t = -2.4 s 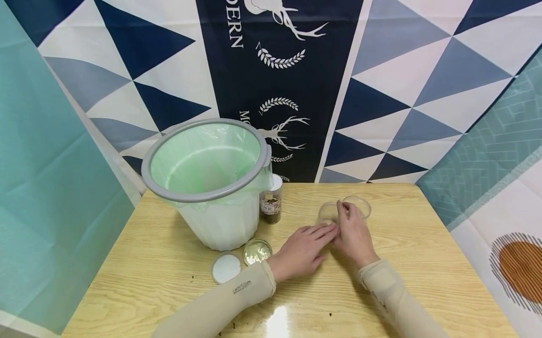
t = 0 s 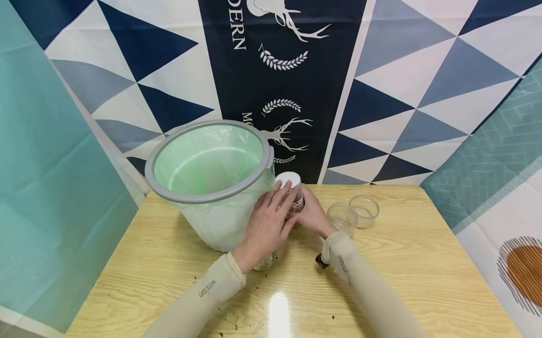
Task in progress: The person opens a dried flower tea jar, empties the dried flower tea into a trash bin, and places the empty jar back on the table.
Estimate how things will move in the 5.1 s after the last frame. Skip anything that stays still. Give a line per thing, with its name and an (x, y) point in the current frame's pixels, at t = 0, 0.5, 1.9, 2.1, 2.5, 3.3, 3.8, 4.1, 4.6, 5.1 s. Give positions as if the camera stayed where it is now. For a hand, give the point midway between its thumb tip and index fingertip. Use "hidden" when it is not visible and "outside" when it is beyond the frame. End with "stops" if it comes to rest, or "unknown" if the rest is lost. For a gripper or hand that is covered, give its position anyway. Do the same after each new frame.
clear labeled tea jar: (294, 200) (309, 227) (308, 241) (308, 241) (309, 232) (311, 236) stops
small white jar lid: (288, 180) (301, 210) (293, 232) (292, 230) (291, 225) (289, 230) stops
left hand: (307, 202) (319, 207) (308, 231) (306, 226) (309, 221) (308, 226) (311, 236) (310, 235) (309, 229) (311, 234)
right hand: (296, 199) (304, 222) (306, 242) (309, 238) (311, 232) (313, 235) stops

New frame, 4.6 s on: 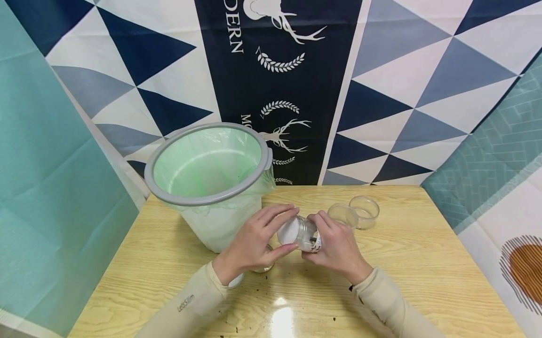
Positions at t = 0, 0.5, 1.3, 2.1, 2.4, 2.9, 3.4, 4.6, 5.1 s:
left hand: (308, 229) (310, 235) (309, 235) (310, 237) (312, 239) (309, 238) (312, 244) (309, 236) (298, 236)

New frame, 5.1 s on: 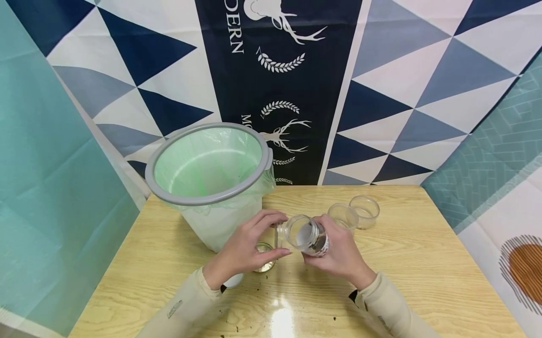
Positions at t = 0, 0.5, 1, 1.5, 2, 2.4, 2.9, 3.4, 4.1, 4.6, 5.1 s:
clear labeled tea jar: (313, 238) (316, 234) (321, 228) (325, 221) (327, 219) (327, 219) (328, 209) (320, 156) (321, 156) (278, 113) (257, 104)
small white jar lid: (280, 235) (237, 260) (195, 263) (187, 262) (190, 266) stops
dark dried flower tea: hidden (315, 235) (320, 228) (324, 222) (326, 220) (326, 220) (328, 217) hidden hidden hidden hidden
left hand: (298, 236) (255, 260) (214, 264) (204, 257) (204, 265) (199, 254) (143, 185) (171, 137) (173, 151) stops
right hand: (316, 240) (316, 236) (320, 228) (323, 219) (324, 218) (325, 218) (326, 206) (321, 161) (321, 157) (284, 119) (264, 108)

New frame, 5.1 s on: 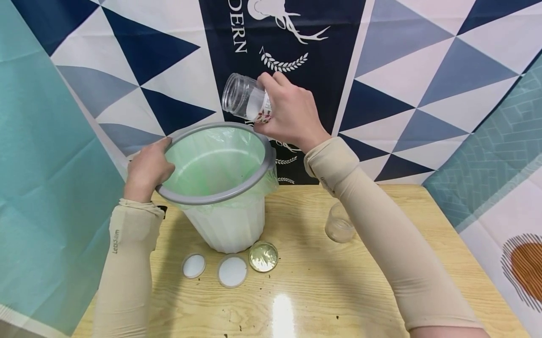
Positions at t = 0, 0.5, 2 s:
clear labeled tea jar: (261, 103) (262, 101) (259, 83)
right hand: (267, 107) (260, 104) (252, 74)

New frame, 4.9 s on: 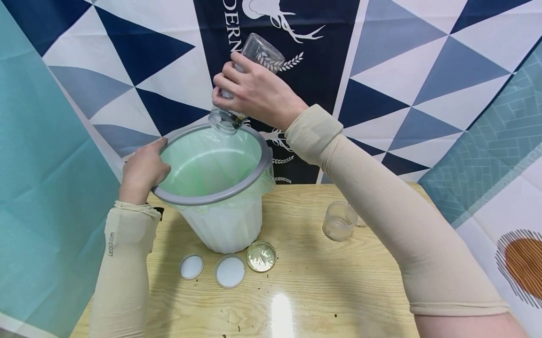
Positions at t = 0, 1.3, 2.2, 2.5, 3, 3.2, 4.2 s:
clear labeled tea jar: (246, 83) (239, 89) (235, 106) (236, 101) (239, 102) (243, 102) (275, 107)
dark dried flower tea: (237, 121) (237, 128) (228, 155) (233, 177) hidden hidden hidden
right hand: (241, 84) (237, 95) (234, 111) (234, 107) (238, 107) (242, 107) (270, 105)

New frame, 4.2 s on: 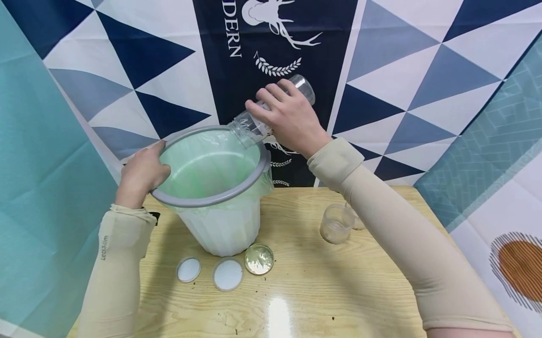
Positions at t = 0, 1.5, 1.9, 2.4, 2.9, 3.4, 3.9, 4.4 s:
clear labeled tea jar: (274, 111) (303, 125) (310, 134) (309, 168) (295, 196) (292, 206) stops
left hand: (170, 153) (166, 136) (231, 161) (302, 216) (295, 220) (293, 225) stops
right hand: (269, 108) (307, 123) (311, 132) (309, 168) (298, 198) (296, 206) (297, 207) (301, 204)

